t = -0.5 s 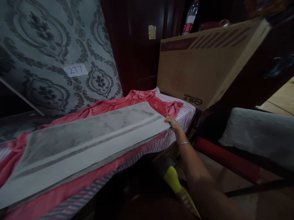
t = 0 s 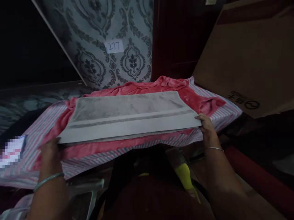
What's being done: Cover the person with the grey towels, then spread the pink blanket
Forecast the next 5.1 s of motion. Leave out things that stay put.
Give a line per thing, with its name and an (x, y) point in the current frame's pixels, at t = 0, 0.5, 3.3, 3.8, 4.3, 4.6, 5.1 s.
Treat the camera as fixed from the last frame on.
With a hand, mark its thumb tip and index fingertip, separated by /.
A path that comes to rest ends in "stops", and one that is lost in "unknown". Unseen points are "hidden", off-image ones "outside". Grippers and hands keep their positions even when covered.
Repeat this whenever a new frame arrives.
grey towel with white stripes: (131, 116) (129, 116) (121, 117) (120, 116) (123, 116) stops
right hand: (193, 117)/(197, 118) (192, 117)/(197, 118) (190, 114)/(193, 116) (191, 116)/(193, 116) (174, 114)/(173, 109) (147, 121)/(146, 114) (153, 115)/(152, 109)

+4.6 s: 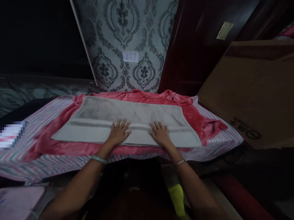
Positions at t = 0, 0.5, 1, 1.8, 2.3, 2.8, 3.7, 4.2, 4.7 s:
grey towel with white stripes: (132, 122) (132, 122) (121, 118) (131, 124) (136, 127) stops
left hand: (129, 131)/(129, 122) (128, 131)/(128, 123) (144, 127)/(146, 120) (146, 130)/(148, 122) (146, 132)/(147, 122) (103, 113)/(104, 109) (94, 106)/(93, 103) (97, 112)/(95, 109) (131, 113)/(132, 108)
right hand: (150, 131)/(150, 123) (156, 125)/(157, 119) (179, 113)/(179, 109) unknown

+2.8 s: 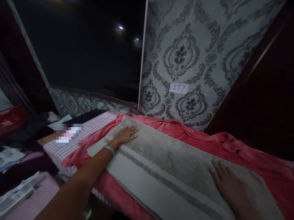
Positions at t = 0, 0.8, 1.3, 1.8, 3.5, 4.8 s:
grey towel with white stripes: (168, 166) (168, 166) (168, 166) (168, 166) (172, 175) (190, 188)
left hand: (136, 136)/(138, 130) (131, 124)/(131, 121) (131, 132)/(131, 128) (166, 148)/(169, 141) (111, 136)/(111, 136) (160, 181)/(165, 172)
right hand: (212, 170)/(212, 162) (212, 170)/(213, 162) (212, 169)/(213, 161) (176, 153)/(176, 145) (211, 191)/(208, 176) (197, 173)/(194, 162)

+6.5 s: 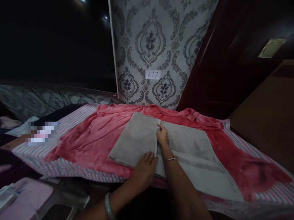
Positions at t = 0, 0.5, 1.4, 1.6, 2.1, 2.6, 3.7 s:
grey towel with white stripes: (165, 149) (167, 150) (169, 152) (169, 151) (173, 152) (172, 151) (170, 150)
left hand: (153, 169)/(158, 160) (146, 161)/(146, 147) (114, 153)/(118, 147) (115, 163)/(117, 146) (112, 162)/(120, 146) (117, 150)/(125, 138) (148, 132)/(148, 126)
right hand: (158, 130)/(156, 124) (145, 136)/(147, 128) (156, 132)/(159, 126) (156, 132)/(159, 125) (160, 133)/(160, 126) (159, 132)/(160, 125) (151, 127)/(154, 122)

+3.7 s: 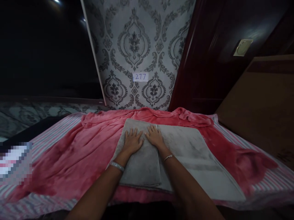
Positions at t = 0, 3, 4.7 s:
grey towel with white stripes: (168, 156) (146, 149) (148, 153)
left hand: (142, 140)/(142, 132) (134, 138)/(135, 133) (154, 195)/(150, 173)
right hand: (145, 133)/(148, 127) (173, 150)/(170, 147) (171, 172)/(170, 159)

